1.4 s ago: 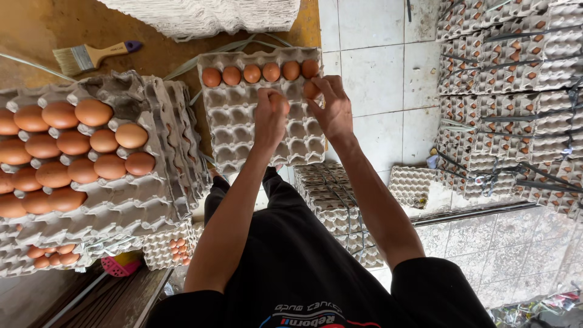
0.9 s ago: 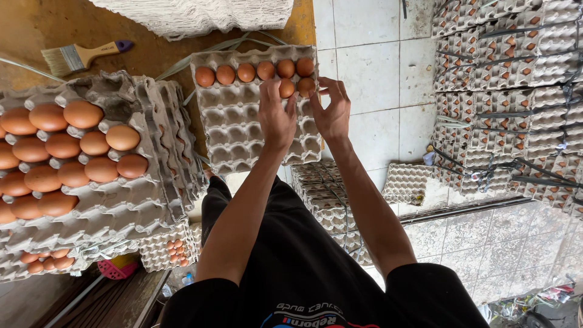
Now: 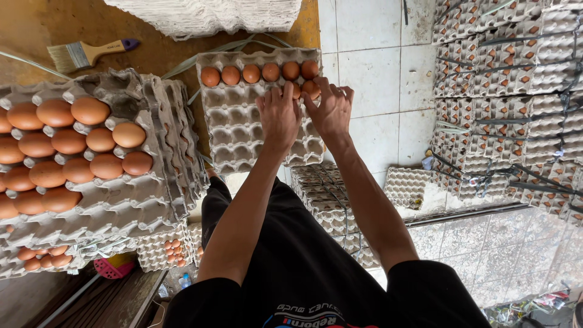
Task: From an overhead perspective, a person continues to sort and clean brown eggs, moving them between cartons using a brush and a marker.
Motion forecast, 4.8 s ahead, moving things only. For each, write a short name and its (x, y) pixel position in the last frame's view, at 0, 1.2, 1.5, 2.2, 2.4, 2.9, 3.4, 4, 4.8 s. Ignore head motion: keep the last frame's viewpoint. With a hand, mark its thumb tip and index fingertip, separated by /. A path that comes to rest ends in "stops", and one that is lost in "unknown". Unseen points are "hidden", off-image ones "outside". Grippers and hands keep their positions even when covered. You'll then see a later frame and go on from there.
brown egg: (5, 206) (5, 206) (5, 206) (6, 203) (15, 198) outside (10, 228) (74, 226) hidden
brown egg: (30, 202) (30, 202) (30, 202) (30, 202) (30, 202) (31, 203) (25, 217) (277, 126) (271, 92)
brown egg: (61, 199) (61, 199) (61, 199) (62, 198) (46, 206) hidden hidden (294, 140) hidden
brown egg: outside outside outside outside outside outside (10, 174) (102, 201) (251, 93)
left hand: (294, 102)/(290, 92) (257, 172)/(257, 169) (223, 206)/(222, 201) (27, 208)/outside (36, 205)/outside outside (20, 191)/outside (121, 219)/(95, 190) (255, 101)/(237, 80)
right hand: (301, 95)/(314, 84) (302, 97)/(317, 77) (261, 105)/(267, 94) (75, 208)/(48, 191) (48, 214)/(42, 204) (32, 220)/(9, 200) (15, 227)/outside (264, 133)/(285, 117) (265, 92)/(274, 87)

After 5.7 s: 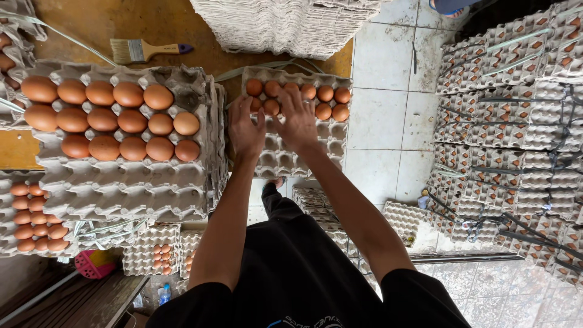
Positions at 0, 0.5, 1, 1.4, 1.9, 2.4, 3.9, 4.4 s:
brown egg: (104, 148) (104, 148) (104, 148) (104, 148) (104, 148) (93, 151) (313, 130) (308, 134)
brown egg: (133, 148) (133, 148) (133, 148) (133, 148) (133, 148) (134, 149) (321, 130) (321, 130)
brown egg: (159, 149) (159, 149) (159, 149) (121, 153) (67, 160) hidden hidden hidden
brown egg: (187, 150) (187, 150) (187, 150) (186, 150) (199, 160) hidden (350, 134) (340, 133)
left hand: (261, 108)/(251, 98) (266, 162)/(271, 164) (210, 193)/(209, 186) (142, 151)/(142, 149) (25, 155)/(57, 157) (108, 162)/(103, 139) (307, 138)/(299, 123) (305, 138)/(297, 122)
right hand: (272, 113)/(276, 88) (272, 115)/(264, 99) (232, 127)/(232, 115) (191, 164)/(177, 144) (196, 142)/(186, 151) (148, 164)/(132, 139) (345, 136)/(353, 122) (334, 136)/(347, 124)

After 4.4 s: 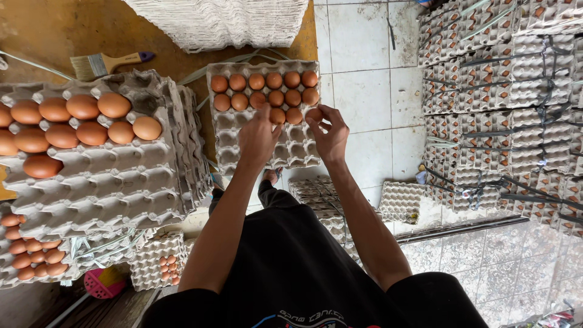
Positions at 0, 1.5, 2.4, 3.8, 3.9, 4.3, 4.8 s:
brown egg: (277, 116) (277, 116) (260, 119) (278, 117) stops
brown egg: (293, 116) (278, 117) (294, 116) stops
brown egg: hidden (250, 143) (265, 131) (263, 118) stops
left hand: (280, 127)/(269, 111) (252, 140)/(250, 135) (270, 129)/(262, 122) (264, 128)/(257, 115) (265, 130)/(257, 113) (260, 143)/(261, 143) (339, 303)/(343, 318)
right hand: (307, 119)/(319, 106) (281, 130)/(276, 108) (314, 125)/(311, 108) (302, 124)/(294, 112) (301, 125)/(295, 113) (298, 129)/(293, 110) (197, 130)/(205, 122)

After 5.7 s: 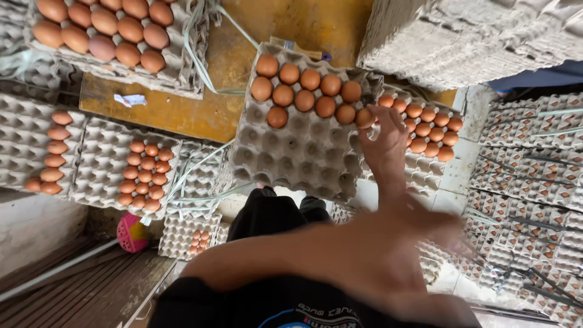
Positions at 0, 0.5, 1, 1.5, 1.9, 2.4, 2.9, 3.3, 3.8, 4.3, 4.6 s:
brown egg: (277, 117) (275, 113) (259, 119) hidden hidden hidden hidden hidden (370, 150) (366, 148) (363, 148)
pale brown egg: (365, 118) (365, 116) (362, 121) (359, 127) (356, 132) (400, 146) (427, 155) (400, 154) (396, 153) (381, 152) (382, 152)
brown egg: (325, 107) (325, 107) (325, 107) (332, 112) (339, 117) (385, 135) stops
brown egg: (304, 100) (304, 100) (304, 100) (302, 101) (301, 101) (386, 154) (375, 131) stops
left hand: (457, 322)/(457, 255) (284, 121)/(268, 106) (258, 101)/(268, 111) (294, 104)/(303, 97) (288, 117)/(294, 97) (384, 163)/(378, 153) (371, 132)/(371, 127) (380, 153)/(369, 139) (380, 153)/(371, 144) (368, 154)/(364, 145) (366, 155)/(362, 143)
right hand: (364, 126)/(369, 106) (368, 118)/(365, 103) (320, 112)/(332, 101) (330, 107)/(325, 101) (331, 129)/(346, 103) (379, 145)/(386, 129) (432, 143)/(420, 147) (383, 159)/(395, 145) (394, 150)/(400, 137) (375, 143)/(388, 133) (379, 143)/(389, 131)

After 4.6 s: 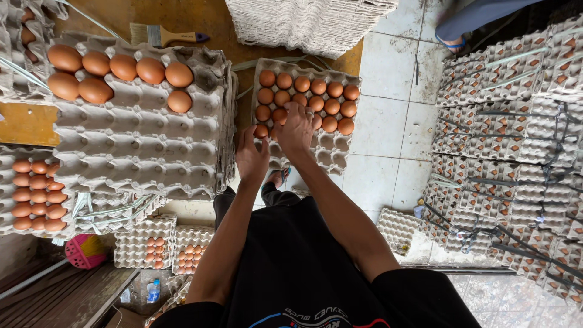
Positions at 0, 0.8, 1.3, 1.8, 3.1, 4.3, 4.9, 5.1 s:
brown egg: (179, 101) (179, 101) (179, 101) (179, 101) (329, 129) (311, 137) stops
brown egg: (179, 75) (179, 75) (179, 75) (179, 75) (230, 119) (295, 134) stops
left hand: (266, 138)/(256, 127) (267, 118)/(263, 106) (259, 124)/(255, 105) (222, 153)/(220, 156) (231, 141)/(227, 107) (294, 155)/(292, 142) (173, 134)/(162, 123) (133, 94)/(101, 37)
right hand: (280, 123)/(287, 108) (277, 122)/(278, 110) (279, 124)/(282, 108) (254, 105)/(257, 114) (340, 133)/(334, 126) (313, 147)/(313, 132) (250, 113)/(256, 100) (147, 99)/(133, 66)

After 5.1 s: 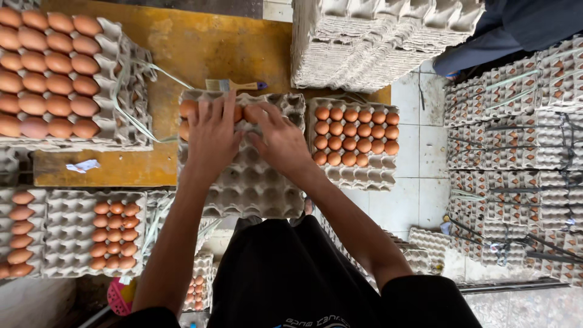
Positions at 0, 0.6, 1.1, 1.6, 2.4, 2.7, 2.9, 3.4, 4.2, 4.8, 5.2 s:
brown egg: (252, 112) (250, 103) (253, 123) (255, 145) (372, 161) (399, 164) (399, 165) (391, 160) (393, 160) stops
brown egg: (235, 112) (233, 107) (159, 132) (238, 154) (336, 182) (336, 186) (339, 189) (336, 189) (335, 189) (351, 188) (362, 182)
brown egg: (209, 129) (208, 129) (207, 129) (234, 130) (376, 161) stops
brown egg: (186, 130) (186, 130) (186, 130) (189, 125) (355, 174) (352, 181) (355, 184) (352, 184) (351, 184) (367, 184) (394, 174)
left hand: (239, 131)/(232, 90) (231, 121)/(225, 105) (177, 122)/(175, 132) (203, 132)/(177, 133) (364, 181)/(350, 174) (363, 185)/(349, 179) (363, 186)/(350, 181) (361, 188)/(348, 183) (359, 189)/(346, 184) (378, 187)/(363, 180) (368, 177)/(367, 170)
right hand: (252, 134)/(248, 109) (245, 118)/(246, 102) (208, 143)/(203, 120) (231, 134)/(236, 120) (372, 168)/(379, 155) (400, 158)/(394, 160) (395, 165)/(397, 155) (381, 166)/(392, 154) (380, 166)/(385, 154) (368, 198)/(367, 171) (386, 181)/(397, 168)

